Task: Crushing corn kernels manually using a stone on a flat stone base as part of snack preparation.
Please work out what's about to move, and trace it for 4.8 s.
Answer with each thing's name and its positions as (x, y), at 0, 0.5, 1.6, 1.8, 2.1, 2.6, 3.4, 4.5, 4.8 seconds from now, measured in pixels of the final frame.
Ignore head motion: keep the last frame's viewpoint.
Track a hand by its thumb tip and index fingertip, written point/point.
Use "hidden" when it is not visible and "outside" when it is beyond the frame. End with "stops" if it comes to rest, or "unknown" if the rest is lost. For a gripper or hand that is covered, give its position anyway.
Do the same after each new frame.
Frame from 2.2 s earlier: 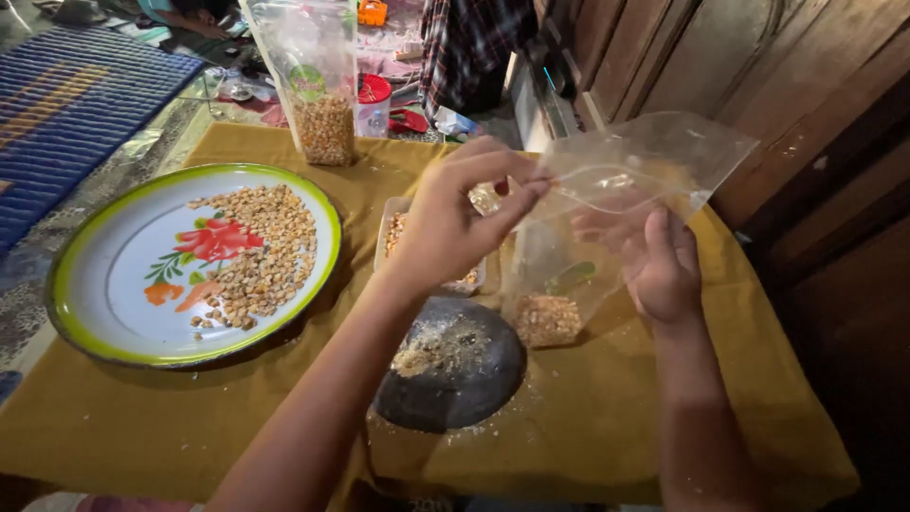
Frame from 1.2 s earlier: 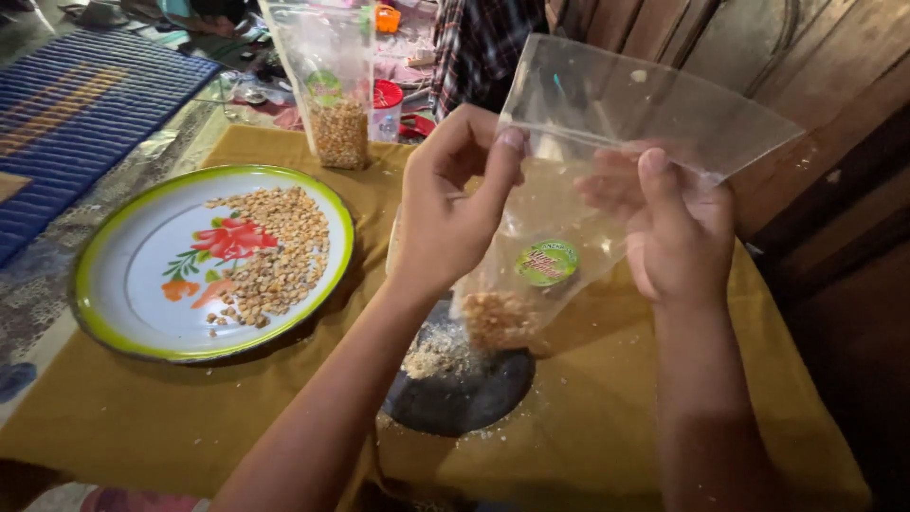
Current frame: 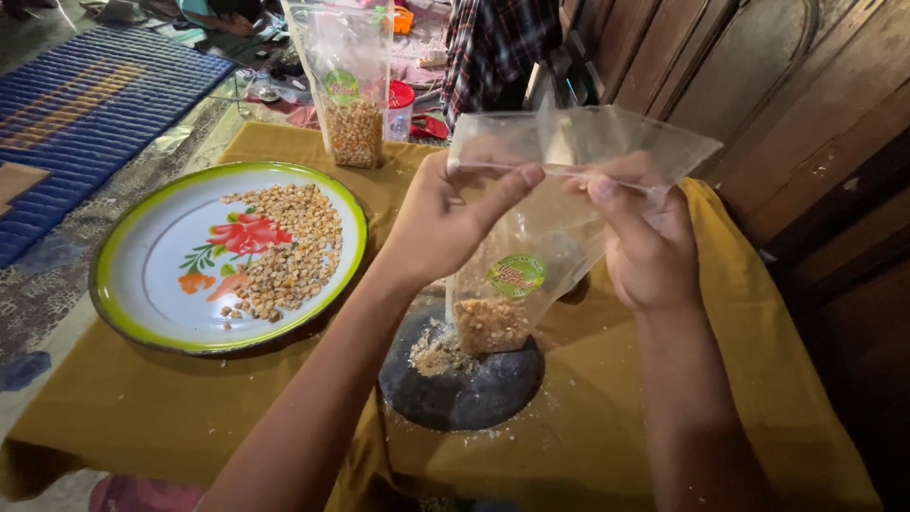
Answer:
clear zip pouch with a little corn: (547, 228) (538, 217) (514, 181) (519, 116) (483, 71) (449, 88) (440, 104) stops
small grey pounding stone: (574, 287) (574, 287) (574, 287) (574, 287) (574, 287) (574, 287) (574, 287) (555, 263) (556, 251)
left hand: (545, 183)/(548, 178) (518, 155)/(541, 162) (419, 284)/(418, 250) (408, 310)/(408, 282) (400, 313)/(408, 299) (401, 311)/(411, 315) (403, 308)/(409, 311) (404, 285)/(398, 282) (413, 256)/(406, 268)
right hand: (597, 176)/(587, 178) (601, 194)/(583, 176) (549, 251)/(546, 250) (544, 189)/(539, 189) (512, 137)/(509, 135) (480, 136)/(479, 139) (481, 158)/(472, 147) (553, 260)/(576, 247) (521, 255)/(529, 246)

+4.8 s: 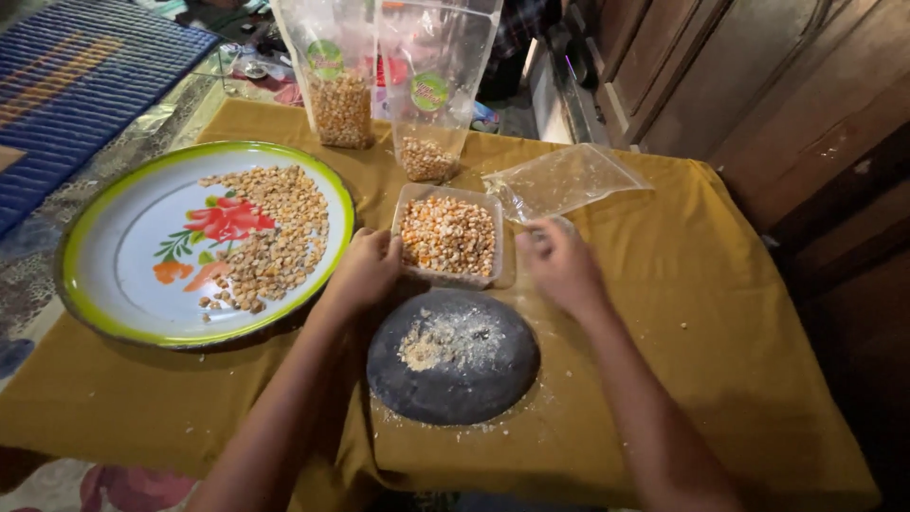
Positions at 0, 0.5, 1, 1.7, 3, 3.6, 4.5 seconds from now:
square plastic tub of corn kernels: (448, 236) (469, 232) (590, 289) (598, 323) (620, 337) stops
small grey pounding stone: (555, 236) (555, 236) (555, 236) (555, 236) (555, 236) (555, 236) (533, 251)
left hand: (405, 240)/(398, 253) (424, 246)/(423, 252) (447, 256)/(443, 251) (426, 264)/(430, 268) (425, 262)/(422, 275) stops
right hand: (518, 240)/(526, 230) (516, 263)/(515, 239) (669, 320)/(651, 290) (666, 354)/(647, 324) (600, 209)/(589, 182) (566, 197)/(559, 197) (526, 257)/(539, 240)

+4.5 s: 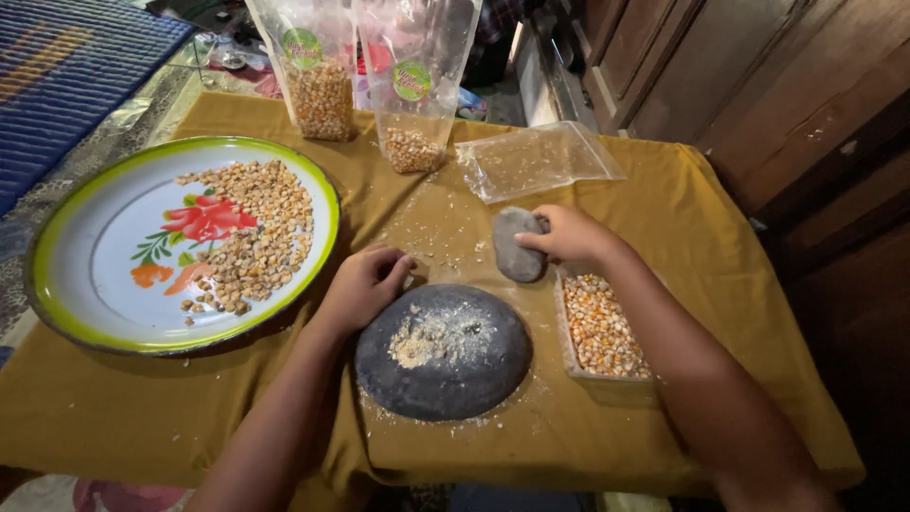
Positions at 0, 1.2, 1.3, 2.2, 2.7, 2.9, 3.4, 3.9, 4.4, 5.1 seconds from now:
square plastic tub of corn kernels: (603, 327) (643, 314) (651, 310) stops
small grey pounding stone: (519, 243) (518, 244) (518, 244) (518, 244) (514, 233) (504, 226) stops
left hand: (413, 257)/(408, 271) (409, 262)/(414, 270) (409, 263)/(413, 270) (413, 263)/(420, 267) (412, 257)/(414, 260) (411, 255)/(414, 265) (498, 269)/(488, 259) (635, 314)/(630, 314) (648, 331)/(642, 324) (544, 422)/(504, 344)
right hand: (514, 248)/(527, 230) (696, 305)/(698, 283) (674, 310)/(677, 284) (699, 307)/(697, 306) (481, 244)/(518, 209) (475, 248)/(505, 199) (488, 229)/(521, 196) (495, 227)/(526, 196) stops

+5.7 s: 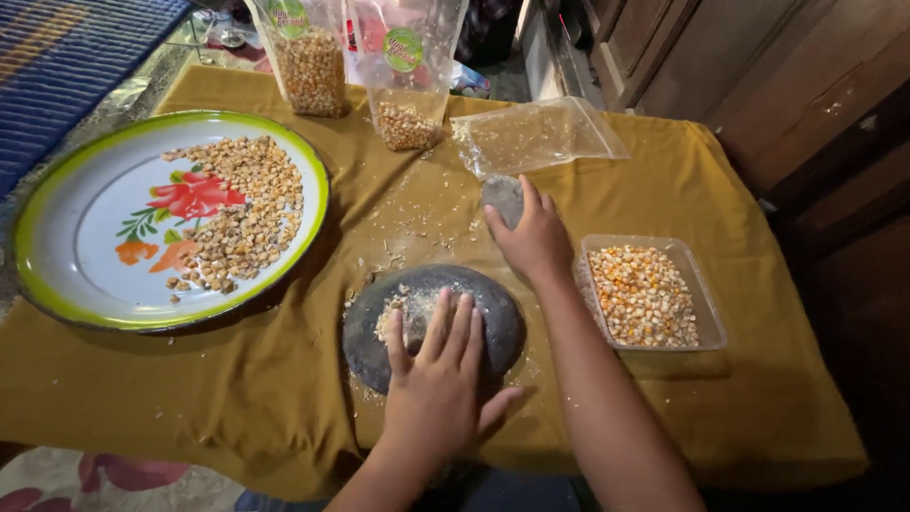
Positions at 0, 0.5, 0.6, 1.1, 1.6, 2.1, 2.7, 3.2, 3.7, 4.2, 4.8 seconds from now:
left hand: (529, 390)/(478, 311) (462, 369)/(403, 302) (468, 371)/(407, 302) (510, 397)/(460, 309) (423, 347)/(378, 273) (424, 359)/(400, 273) (398, 343)/(392, 272) (640, 314)/(653, 289) (656, 309)/(654, 315) (644, 299)/(645, 305) (452, 326)/(447, 325)

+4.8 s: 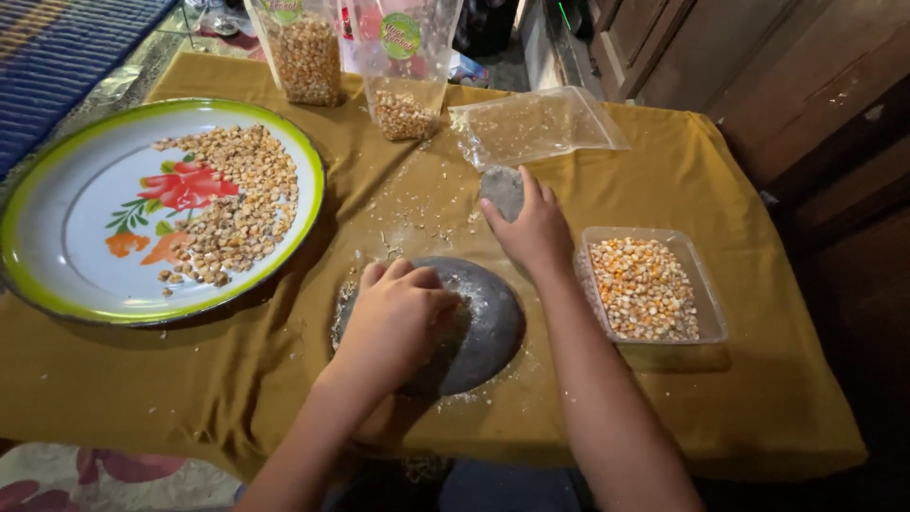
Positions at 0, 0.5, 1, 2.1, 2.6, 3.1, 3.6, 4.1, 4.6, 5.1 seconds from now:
small grey pounding stone: (503, 195) (504, 195) (505, 195) (505, 196) (504, 195) (504, 196) (502, 207) (515, 284) (483, 290) (483, 284)
left hand: (451, 319)/(446, 318) (438, 313)/(434, 317) (399, 321)/(414, 260) (439, 315)/(449, 288) (446, 319)/(443, 312) (461, 319)/(455, 312) (397, 243)/(401, 245) (392, 240)/(400, 245) stops
right hand: (479, 206)/(521, 168) (481, 205)/(522, 169) (481, 207)/(523, 169) (481, 207)/(523, 168) (481, 206)/(523, 169) (479, 206)/(523, 170) (489, 206)/(509, 170) (507, 284)/(496, 248) (471, 291)/(459, 263) (471, 286)/(456, 261)

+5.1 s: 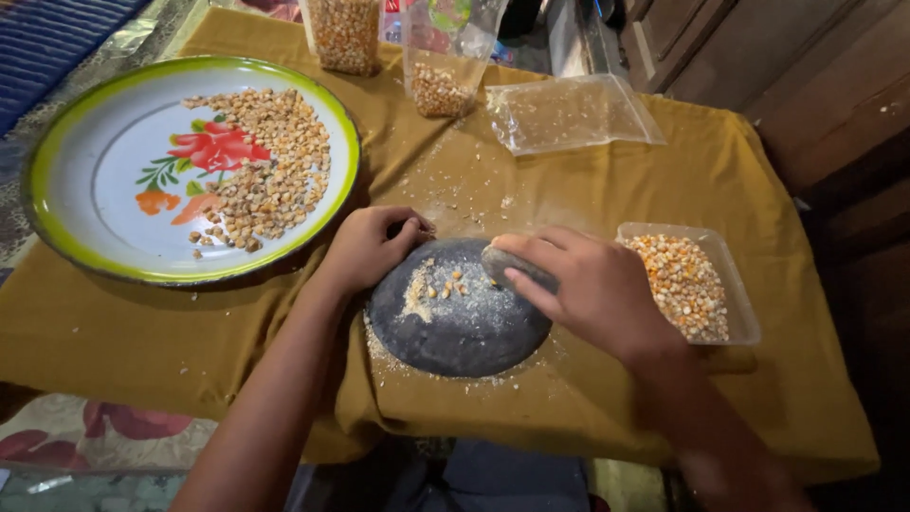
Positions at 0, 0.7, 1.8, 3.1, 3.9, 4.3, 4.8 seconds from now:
small grey pounding stone: (522, 272) (529, 261) (533, 212) (524, 204) (534, 204) stops
left hand: (421, 223)/(429, 229) (419, 223)/(428, 226) (420, 224)/(428, 227) (272, 199)/(272, 189) (457, 287)/(451, 275) (453, 278)/(445, 280) (471, 243)/(463, 245)
right hand: (510, 273)/(496, 246) (514, 260)/(515, 235) (523, 203)/(521, 164) (538, 180)/(537, 159) (544, 182)/(550, 160) (548, 179)/(555, 161) (537, 180)/(552, 159)

